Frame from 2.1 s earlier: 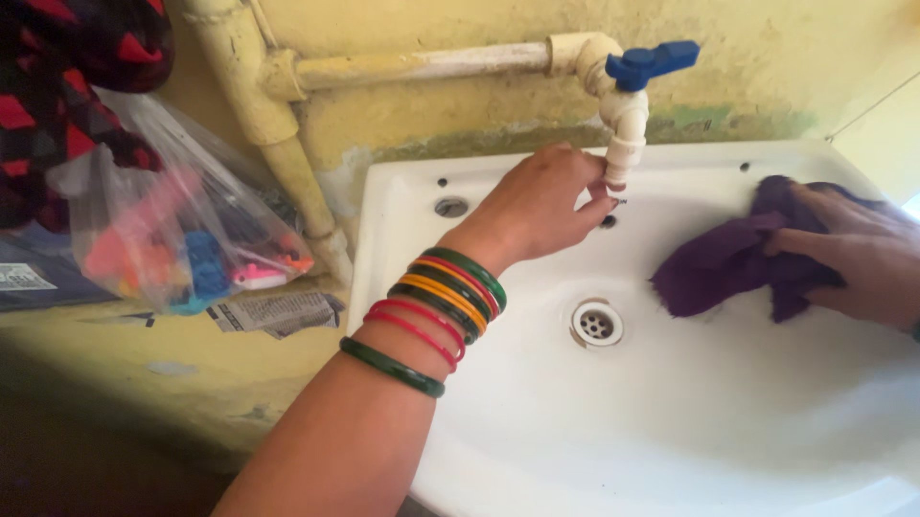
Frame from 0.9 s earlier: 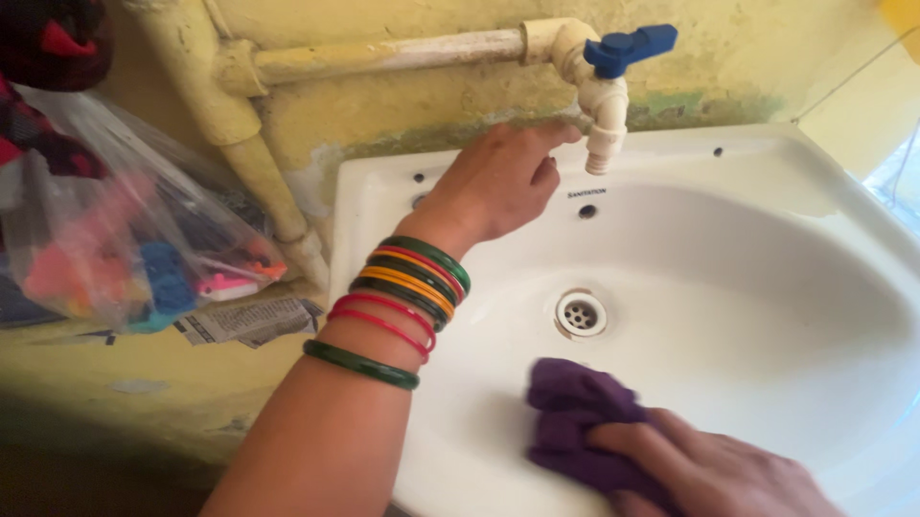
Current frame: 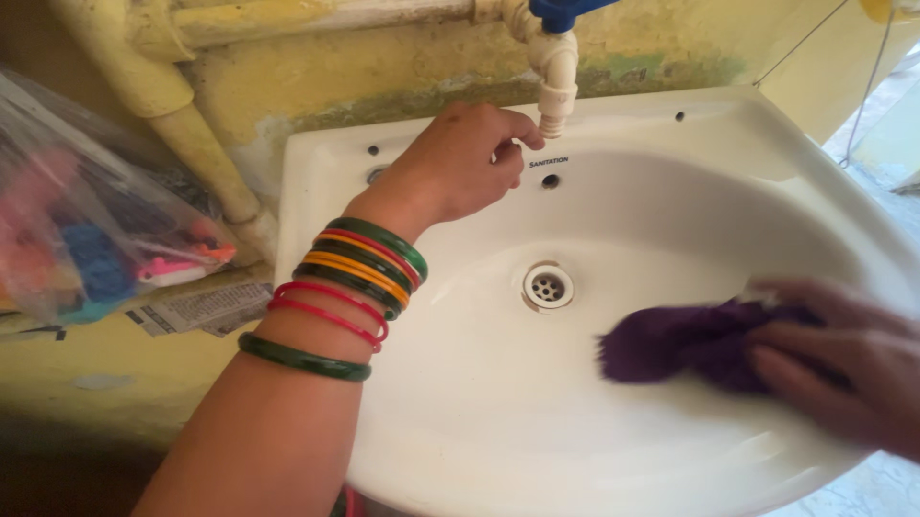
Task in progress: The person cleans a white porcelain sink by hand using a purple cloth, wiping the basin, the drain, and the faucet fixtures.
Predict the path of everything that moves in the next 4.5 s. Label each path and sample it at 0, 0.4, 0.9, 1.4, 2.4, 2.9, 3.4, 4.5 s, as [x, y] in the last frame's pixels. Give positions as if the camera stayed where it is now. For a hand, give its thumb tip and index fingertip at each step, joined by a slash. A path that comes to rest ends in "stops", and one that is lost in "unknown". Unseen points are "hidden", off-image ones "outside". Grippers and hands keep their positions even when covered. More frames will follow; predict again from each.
purple cloth: [712, 346] [701, 250] [588, 242] [427, 295] [707, 256] [574, 312] [598, 332] [558, 283]
left hand: [516, 161]/[535, 145] [511, 155]/[529, 145] [503, 146]/[523, 136] [463, 140]/[473, 127] [474, 161]/[479, 164] [535, 293]/[536, 263] [539, 343]/[546, 317] [518, 293]/[507, 269]
right hand: [762, 360]/[748, 334] [716, 254]/[708, 190] [600, 228]/[606, 180] [424, 341]/[397, 321] [717, 222]/[706, 209] [577, 312]/[598, 281] [600, 306]/[581, 305] [632, 218]/[614, 220]

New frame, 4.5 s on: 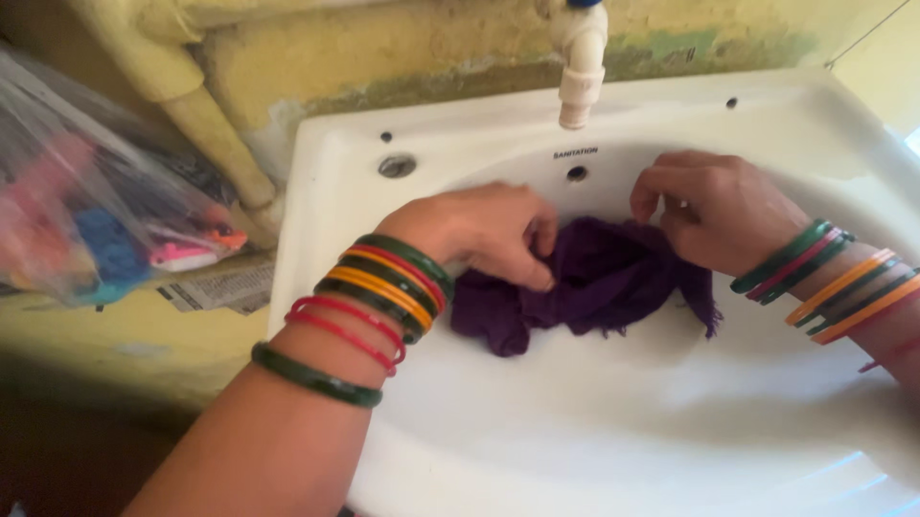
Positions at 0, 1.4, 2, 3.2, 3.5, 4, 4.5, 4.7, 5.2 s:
purple cloth: [582, 280] [647, 407] [588, 335] [703, 306] [632, 287] [532, 321] [508, 327] [501, 347] [570, 442]
left hand: [537, 290]/[527, 262] [635, 420]/[629, 409] [570, 359]/[566, 315] [710, 375]/[703, 318] [567, 316]/[627, 289] [532, 266]/[531, 272] [568, 223]/[572, 192] [577, 220]/[581, 191] [524, 241]/[516, 193]
right hand: [672, 213]/[651, 214] [677, 390]/[707, 384] [626, 333]/[629, 315] [741, 304]/[736, 278] [652, 299]/[649, 259] [565, 284]/[535, 273] [472, 384]/[462, 309] [494, 407]/[453, 330] [668, 515]/[566, 408]

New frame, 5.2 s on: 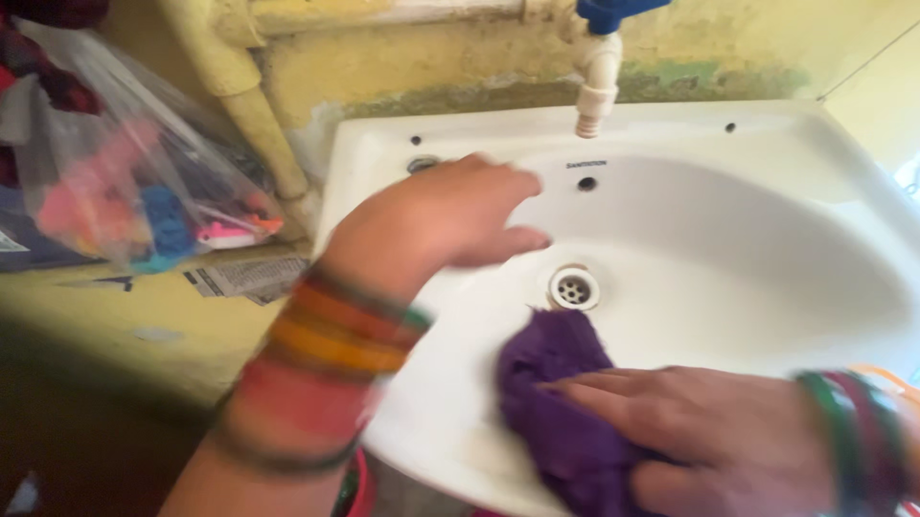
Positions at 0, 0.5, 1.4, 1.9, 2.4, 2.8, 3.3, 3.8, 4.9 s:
purple cloth: [572, 424] [827, 342] [765, 233] [791, 270] [676, 401] [534, 394] [477, 381] [756, 377] [443, 364]
left hand: [535, 242]/[528, 201] [481, 346]/[480, 307] [459, 337]/[451, 311] [464, 348]/[454, 313] [369, 330]/[374, 284] [295, 344]/[336, 286] [310, 349]/[362, 295] [335, 335]/[373, 295] [238, 419]/[257, 376]
right hand: [660, 488]/[569, 395] [814, 340]/[792, 301] [762, 227]/[753, 177] [797, 325]/[765, 259] [752, 461]/[677, 420] [535, 450]/[512, 400] [423, 445]/[473, 402] [818, 397]/[781, 389] [437, 461]/[442, 342]

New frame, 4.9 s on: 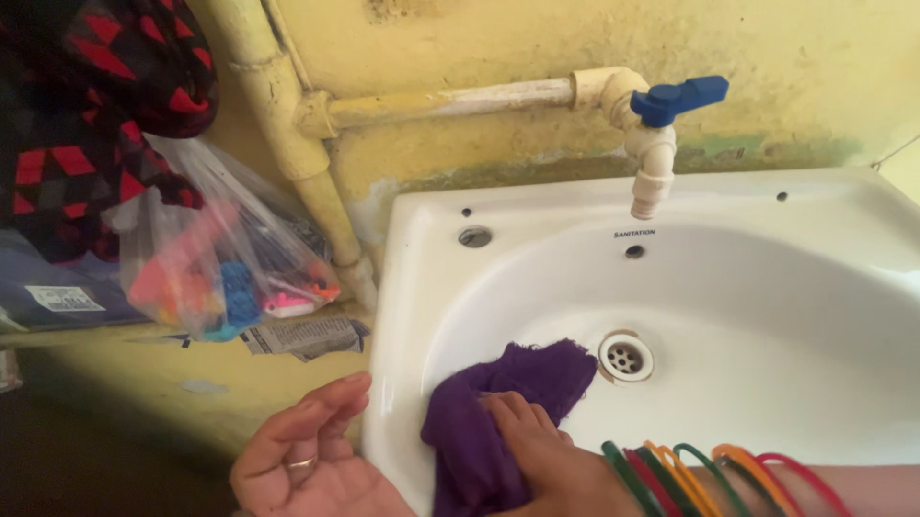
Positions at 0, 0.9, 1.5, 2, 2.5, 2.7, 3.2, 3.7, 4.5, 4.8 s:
purple cloth: [489, 419] [460, 339] [472, 287] [570, 247] [722, 244] [765, 255] [814, 270] [822, 265] outside outside
left hand: [312, 474]/[325, 430] [435, 418]/[413, 391] [456, 417]/[449, 413] [475, 392]/[441, 352] [709, 283]/[688, 218] [711, 286]/[709, 221] [687, 257]/[727, 255] [724, 229]/[688, 111] [688, 214]/[699, 124] [692, 213]/[704, 122]
right hand: outside/[487, 396] [452, 439]/[429, 394] [492, 344]/[421, 243] [587, 275]/[530, 219] [713, 279]/[665, 211] [738, 299]/[697, 208] [762, 319]/[810, 222] [762, 307]/[807, 203] [909, 394]/outside outside

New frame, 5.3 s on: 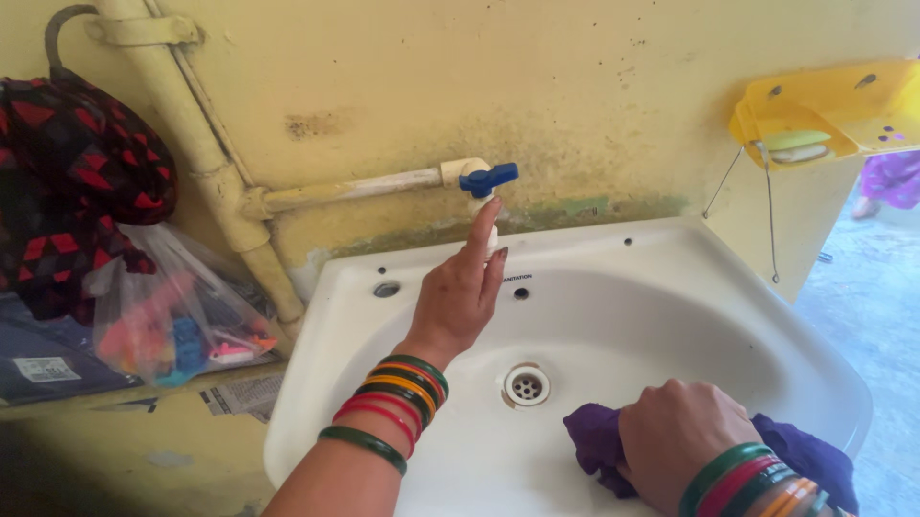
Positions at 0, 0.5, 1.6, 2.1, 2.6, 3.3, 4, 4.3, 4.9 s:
purple cloth: [697, 457] [696, 463] [548, 396] [562, 450] [533, 330] [532, 321] [547, 382] [550, 427] [536, 405]
left hand: [501, 258]/[492, 201] [494, 253]/[482, 193] [530, 402]/[522, 355] [534, 466]/[538, 426] [498, 334]/[489, 301] [507, 328]/[502, 294] [526, 419]/[526, 382] [524, 432]/[529, 412] [515, 374]/[512, 328]
right hand: [635, 460]/[672, 456] [609, 439]/[633, 449] [570, 386]/[559, 370] [580, 430]/[579, 427] [576, 254]/[567, 263] [550, 299]/[543, 254] [567, 390]/[559, 368] [586, 430]/[585, 421] [564, 354]/[567, 338]

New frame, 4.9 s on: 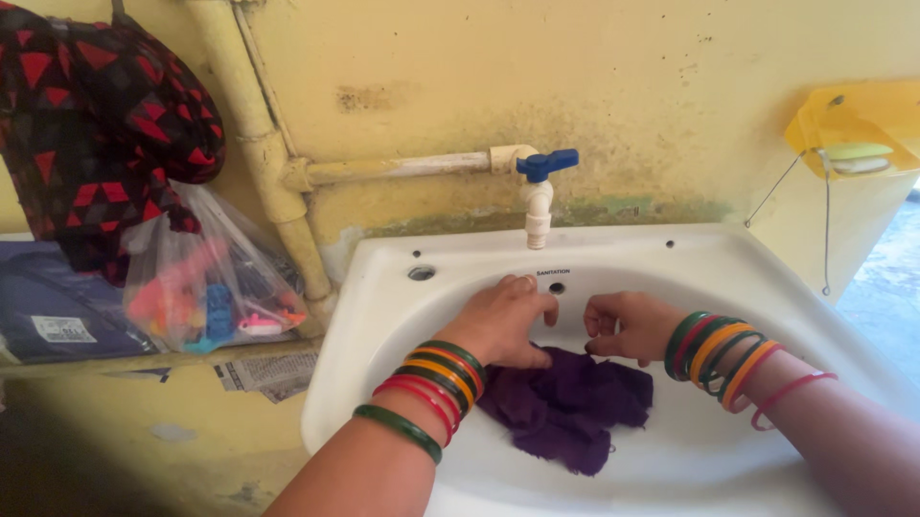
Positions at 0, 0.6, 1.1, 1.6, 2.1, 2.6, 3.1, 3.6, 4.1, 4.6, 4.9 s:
purple cloth: [565, 402] [587, 452] [584, 408] [589, 392] [541, 414] [591, 446] [579, 434] [646, 406] [631, 370] [503, 396] [509, 429]
left hand: [547, 369]/[546, 323] [562, 442]/[563, 427] [565, 338]/[546, 348] [570, 417]/[560, 380] [519, 324]/[522, 323] [553, 341]/[548, 335] [562, 352]/[559, 345] [557, 340]/[560, 324] [560, 293]/[564, 288] [573, 297]/[574, 243] [576, 305]/[570, 242]
right hand: [597, 353]/[599, 338] [616, 446]/[601, 437] [615, 371]/[604, 367] [602, 416]/[576, 377] [552, 450]/[533, 408] [567, 468]/[570, 441] [521, 437]/[547, 420] [649, 429]/[631, 396] [625, 354]/[629, 351] [463, 417]/[445, 402] [559, 470]/[499, 450]

